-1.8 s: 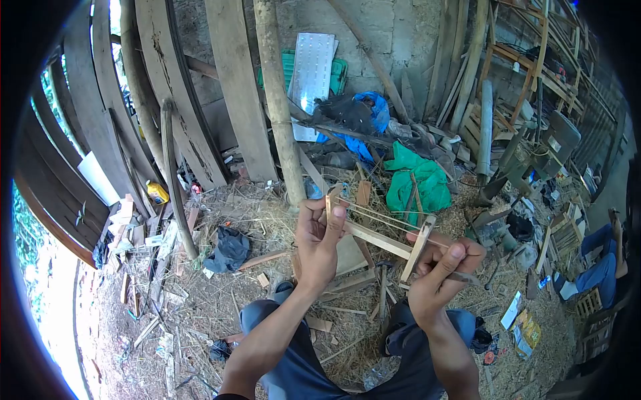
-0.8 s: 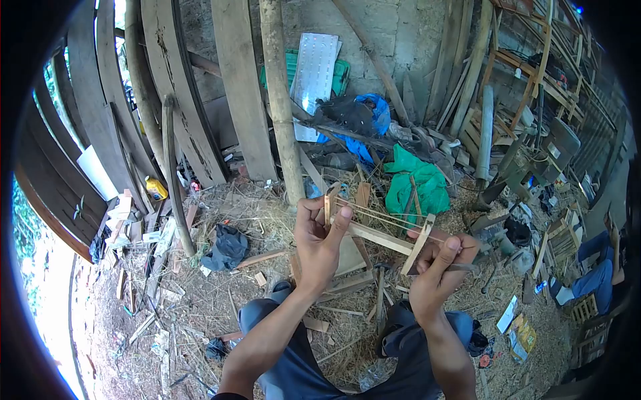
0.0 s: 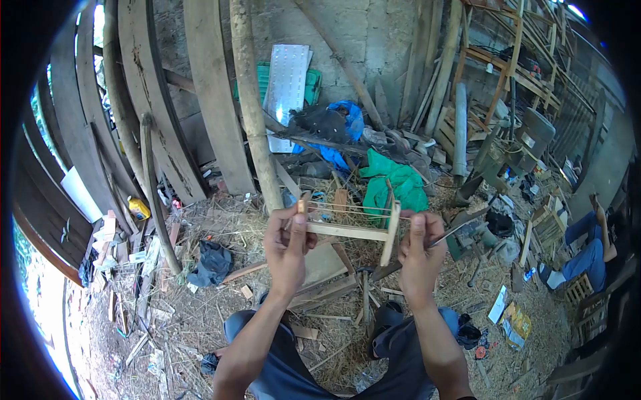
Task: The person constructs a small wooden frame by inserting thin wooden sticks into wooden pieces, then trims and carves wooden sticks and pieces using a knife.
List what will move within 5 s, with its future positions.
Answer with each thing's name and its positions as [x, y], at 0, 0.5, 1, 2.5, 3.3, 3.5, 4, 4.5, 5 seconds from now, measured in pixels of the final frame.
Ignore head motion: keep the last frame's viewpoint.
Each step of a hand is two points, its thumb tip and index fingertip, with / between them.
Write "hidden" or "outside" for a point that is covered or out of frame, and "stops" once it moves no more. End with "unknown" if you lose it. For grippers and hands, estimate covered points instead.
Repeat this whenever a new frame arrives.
small H-shaped wooden frame: [347, 231] [349, 231] [349, 229] [351, 225] [354, 224] [354, 224] [355, 224] [349, 228] [342, 256]
knife with a dark handle: [441, 238] [438, 240] [437, 237] [427, 246] [434, 243] [433, 243] [436, 240] [404, 238] [390, 229]
left hand: [300, 216]/[305, 211] [306, 219]/[303, 203] [303, 214]/[304, 198] [306, 217]/[304, 201] [310, 218]/[304, 201] [310, 218]/[304, 201] [312, 218]/[306, 201] [316, 220]/[293, 197] [343, 242]/[341, 236]
right hand: [419, 216]/[409, 220] [410, 218]/[405, 218] [406, 217]/[400, 215] [390, 227]/[400, 208] [399, 222]/[403, 209] [400, 220]/[402, 207] [400, 220]/[402, 207] [375, 230]/[392, 211] [376, 237]/[380, 218]

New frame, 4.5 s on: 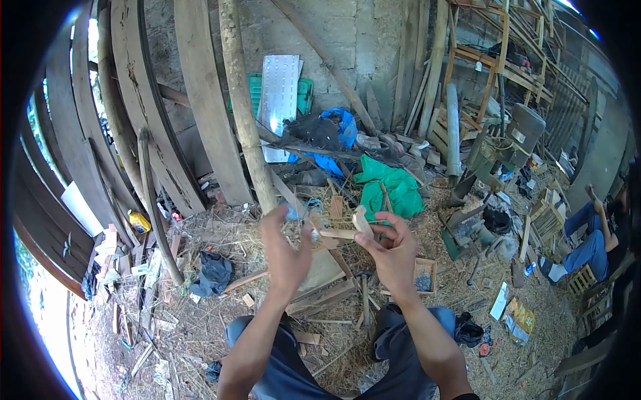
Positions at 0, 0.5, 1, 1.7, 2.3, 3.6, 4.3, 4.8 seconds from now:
small H-shaped wooden frame: [339, 233] [334, 260] [323, 236] [321, 236] [321, 239] [322, 238] [343, 253] [341, 242]
knife with a dark handle: [393, 240] [378, 231] [369, 244] [332, 233] [334, 238] [332, 237] [387, 216] [365, 230]
left hand: [308, 226]/[285, 206] [335, 247]/[332, 241] [315, 228]/[315, 227] [325, 235]/[318, 225] [326, 239]/[319, 231] [326, 240]/[320, 234] [330, 233]/[325, 221] [321, 227]/[320, 213]
right hand: [363, 234]/[380, 214] [365, 240]/[369, 222] [361, 249]/[357, 221] [343, 260]/[338, 229] [345, 264]/[338, 233] [347, 268]/[338, 233] [369, 229]/[372, 218] [343, 247]/[349, 239]

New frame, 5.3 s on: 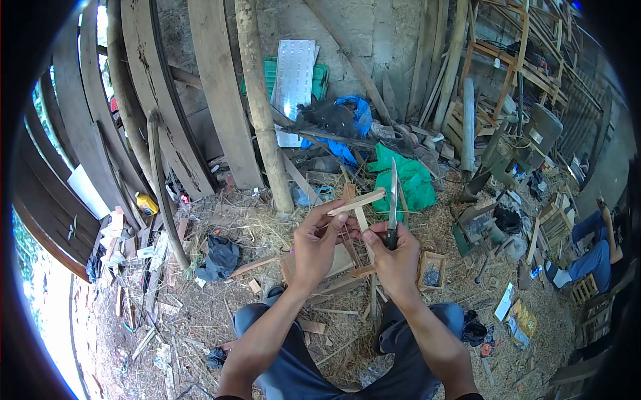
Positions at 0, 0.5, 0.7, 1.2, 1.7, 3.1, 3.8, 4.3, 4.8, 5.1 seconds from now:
small H-shaped wooden frame: [365, 231] [372, 222] [373, 221] [336, 197] [332, 198] [322, 201] [339, 202] [342, 190] [365, 181] [360, 189]
knife with a dark handle: [393, 212] [402, 209] [403, 208] [427, 220] [400, 223] [398, 220] [419, 213] [407, 219] [410, 214] [404, 215]
left hand: [343, 217]/[342, 201] [357, 238]/[353, 223] [363, 245]/[361, 239] [337, 223]/[339, 216] [352, 228]/[345, 214] [360, 233]/[349, 210] [354, 231]/[355, 212] [331, 212]/[339, 201] [350, 221]/[344, 210] [331, 211]/[328, 203]
right hand: [366, 233]/[373, 233] [377, 225]/[383, 226] [377, 226]/[384, 227] [395, 224]/[396, 222] [373, 235]/[375, 228] [367, 233]/[370, 225] [383, 223]/[392, 203] [367, 231]/[384, 218] [374, 224]/[387, 219] [390, 225]/[391, 223]

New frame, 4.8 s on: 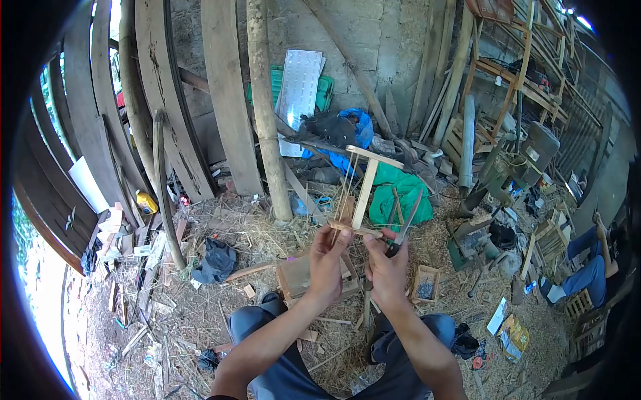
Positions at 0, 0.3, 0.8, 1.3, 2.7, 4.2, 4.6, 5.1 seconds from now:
small H-shaped wooden frame: [365, 193] [359, 201] [344, 239] [341, 244] [352, 248] [361, 254] stops
knife with a dark handle: [406, 226] [399, 226] [364, 236] [357, 242] [364, 241] [392, 223] [400, 224] [404, 225]
left hand: [348, 231]/[343, 220] [331, 220]/[328, 213] [355, 241]/[347, 222] [338, 235]/[333, 230] [352, 238]/[348, 234] [350, 236]/[352, 235] [362, 253]/[360, 230] [362, 253]/[365, 233]
right hand: [370, 234]/[383, 231] [386, 236]/[387, 234] [366, 251]/[371, 223] [358, 264]/[365, 225] [363, 259]/[378, 229] [367, 252]/[373, 226] [373, 248]/[379, 227] [372, 247]/[378, 225]

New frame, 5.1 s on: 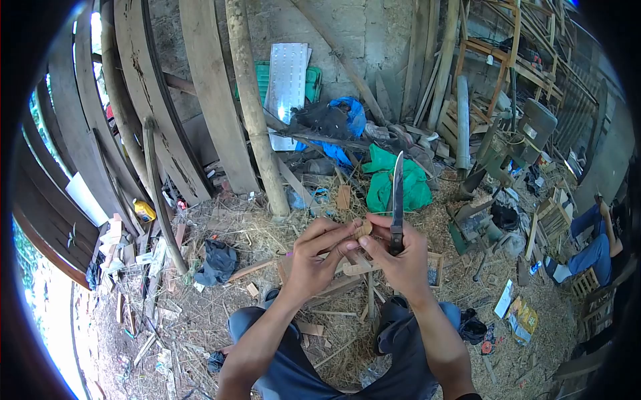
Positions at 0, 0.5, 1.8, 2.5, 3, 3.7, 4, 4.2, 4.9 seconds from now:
small H-shaped wooden frame: [357, 246] [341, 246] [347, 241] [333, 232] [324, 235] [327, 214] [331, 222] [328, 218] [333, 229]
knife with a dark handle: [397, 214] [381, 228] [355, 234] [373, 217] [360, 231] [383, 215] [386, 212] [385, 211] [358, 222]
left hand: [354, 246]/[356, 224] [341, 235]/[339, 226] [346, 239]/[347, 232] [340, 238]/[336, 223] [338, 237]/[334, 222] [353, 241]/[350, 226] [354, 239]/[351, 223] [351, 240]/[347, 225] [350, 238]/[345, 220]
right hand: [364, 239]/[369, 216] [366, 230]/[369, 212] [368, 235]/[373, 227] [388, 224]/[381, 233] [373, 237]/[375, 236] [373, 223]/[366, 236] [367, 233]/[364, 232] [367, 233]/[365, 233] [361, 240]/[365, 235]

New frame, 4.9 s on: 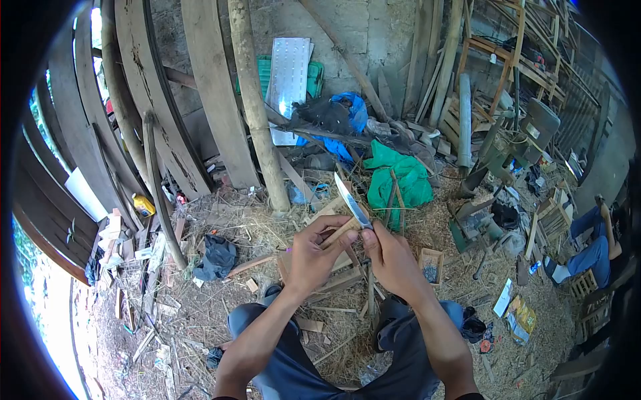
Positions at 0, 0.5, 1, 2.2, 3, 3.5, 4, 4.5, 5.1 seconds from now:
small H-shaped wooden frame: [337, 225] [343, 231] [348, 229] [349, 227] [343, 218] [358, 235] [358, 234] [350, 230] [367, 258]
knife with a dark handle: [362, 218] [360, 230] [362, 237] [364, 230] [394, 203] [396, 214] [426, 199] [417, 204] [389, 225]
left hand: [353, 234]/[348, 216] [354, 242]/[355, 229] [355, 243]/[353, 235] [354, 237]/[354, 235] [350, 227]/[347, 215] [361, 237]/[361, 232] [303, 207]/[317, 211] [298, 205]/[317, 201] [334, 229]/[334, 217]
right hand: [365, 236]/[369, 231] [369, 241]/[371, 208] [373, 246]/[370, 215] [368, 236]/[377, 230] [400, 208]/[403, 221] [372, 228]/[370, 228] [412, 208]/[398, 206] [396, 216]/[389, 203] [381, 231]/[380, 224]

